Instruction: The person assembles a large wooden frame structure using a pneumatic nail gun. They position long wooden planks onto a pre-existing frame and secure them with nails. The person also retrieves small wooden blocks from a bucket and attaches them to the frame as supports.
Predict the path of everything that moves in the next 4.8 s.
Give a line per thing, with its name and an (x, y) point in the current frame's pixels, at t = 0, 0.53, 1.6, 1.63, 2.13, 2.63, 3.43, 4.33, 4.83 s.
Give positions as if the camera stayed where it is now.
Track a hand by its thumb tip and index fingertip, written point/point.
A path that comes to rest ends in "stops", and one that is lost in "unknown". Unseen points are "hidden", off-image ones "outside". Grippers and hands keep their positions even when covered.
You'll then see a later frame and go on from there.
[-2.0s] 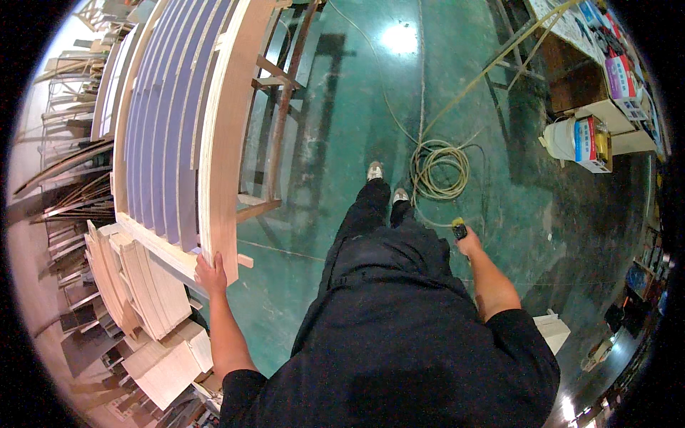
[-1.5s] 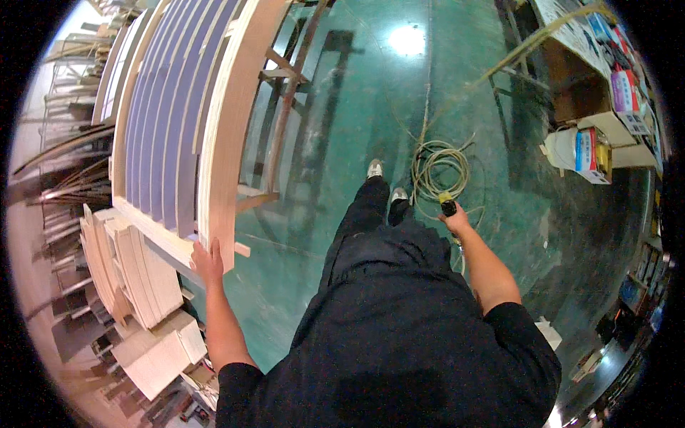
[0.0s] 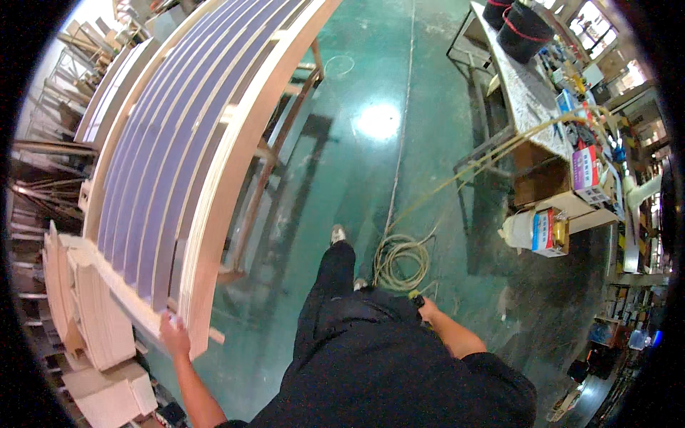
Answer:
yellow pneumatic nail gun: (416, 300) (427, 210) (443, 131) (442, 132) (445, 137) (448, 143) (442, 150) (490, 121) (523, 138)
left hand: (178, 315)/(167, 309) (239, 119)/(233, 122) (269, 104)/(249, 98) (268, 105)/(247, 99) (265, 111)/(244, 102) (263, 111)/(241, 103) (267, 108)/(248, 100) (242, 120)/(227, 110) (253, 101)/(236, 105)
right hand: (416, 308)/(415, 299) (418, 221)/(425, 212) (440, 139)/(443, 132) (439, 140)/(441, 133) (455, 156)/(454, 155) (452, 154)/(452, 153) (470, 163)/(472, 164) (480, 121)/(488, 127) (519, 144)/(531, 146)

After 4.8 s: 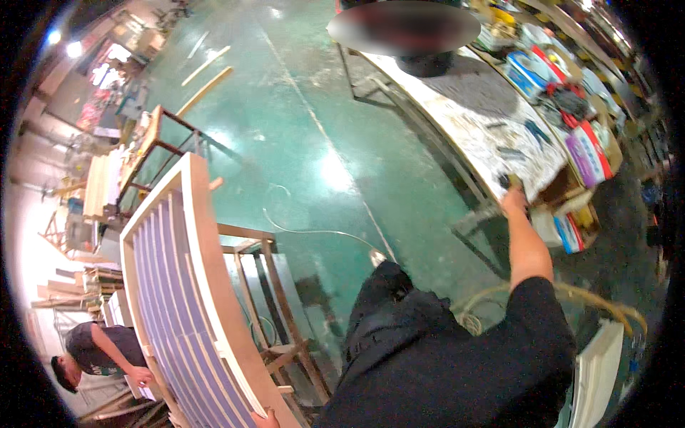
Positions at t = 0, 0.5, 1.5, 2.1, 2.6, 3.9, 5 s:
small plywood block: hidden hidden hidden hidden (332, 136) outside (264, 417)
small plywood block: hidden hidden hidden outside (325, 120) (198, 329) (218, 333)
left hand: (264, 404)/(254, 404) (225, 279)/(221, 278) (351, 189)/(353, 195) (368, 183)/(368, 190) (343, 129)/(324, 124) outside (267, 415)/(257, 417)
right hand: (510, 198)/(522, 184) (513, 194)/(522, 188) (425, 23)/(416, 6) outside (352, 125)/(327, 121) (209, 332)/(191, 318) (229, 335)/(213, 324)

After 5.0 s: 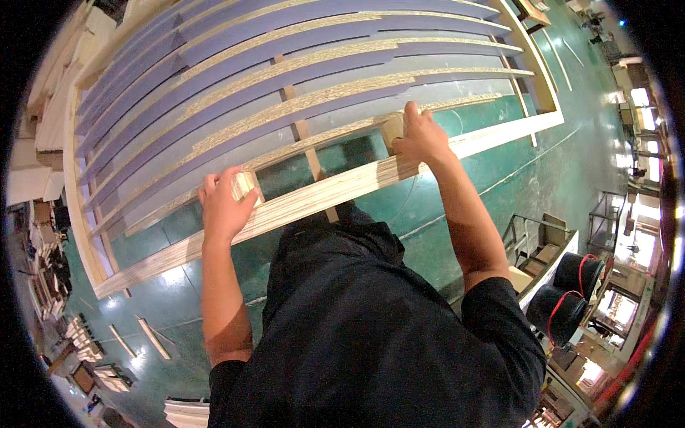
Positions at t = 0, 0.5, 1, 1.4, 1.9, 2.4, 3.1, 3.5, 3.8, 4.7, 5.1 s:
yellow pneumatic nail gun: hidden hidden hidden hidden (494, 366) (470, 358) (458, 365) (465, 348) (474, 319) (154, 292) (141, 298)
small plywood block: (245, 186) (222, 193) (233, 182) (231, 182) (213, 174) (221, 189) (239, 218) (239, 218) (242, 216) (237, 212) (232, 209)
small plywood block: (408, 125) (385, 125) (394, 118) (398, 117) (395, 144) stops
left hand: (253, 194)/(236, 171) (225, 197)/(210, 182) (233, 181)/(215, 158) (234, 180)/(214, 163) (221, 164)/(197, 150) (288, 169)/(270, 164) (294, 201)/(275, 188) (333, 226)/(321, 206) (269, 252)/(247, 217) (245, 251)/(234, 219) (246, 252)/(231, 208)
right hand: (401, 140)/(411, 111) (384, 150)/(389, 116) (386, 142)/(395, 112) (380, 143)/(394, 110) (467, 255)/(482, 241) (464, 348)/(465, 354) (448, 361)/(455, 363) (450, 351)/(452, 351) (473, 309)/(472, 310) (296, 250)/(260, 220) (258, 249)/(240, 229)

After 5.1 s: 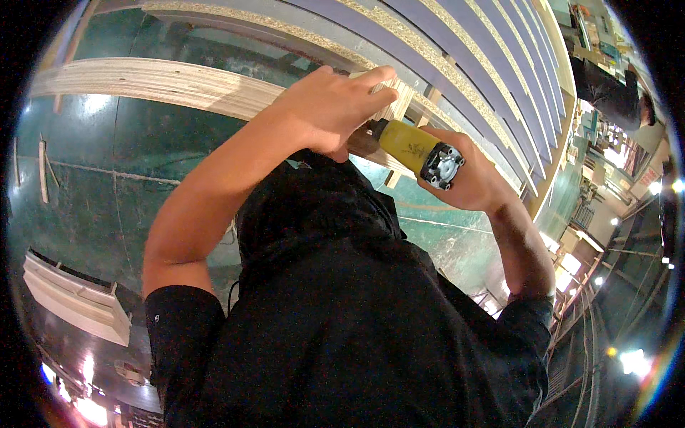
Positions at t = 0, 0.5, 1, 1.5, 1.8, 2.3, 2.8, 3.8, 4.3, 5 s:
yellow pneumatic nail gun: (417, 151) (460, 179) (526, 229) (542, 236) (549, 234) (554, 233) (552, 229) (343, 333) (335, 330) hidden
small plywood block: (394, 100) (390, 102) (366, 95) (320, 89) stops
small plywood block: (493, 177) (493, 177) (493, 177) (494, 176) (494, 175) (497, 174) (498, 178) (472, 134) (478, 144) (483, 203)
left hand: (337, 147)/(390, 96) (337, 145)/(387, 93) (356, 134)/(385, 81) (458, 198)/(493, 173) (456, 193)/(491, 172) (458, 194)/(495, 176) (459, 193)/(491, 173) (466, 128)/(475, 105) (463, 130)/(466, 116) (452, 177)/(458, 165)
right hand: (424, 180)/(416, 139) (426, 186)/(430, 137) (467, 230)/(462, 202) (506, 239)/(504, 221) (506, 224)/(504, 207) (502, 222)/(502, 195) (504, 224)/(502, 203) (335, 326)/(329, 333) (327, 321)/(325, 323) (431, 248)/(434, 246)

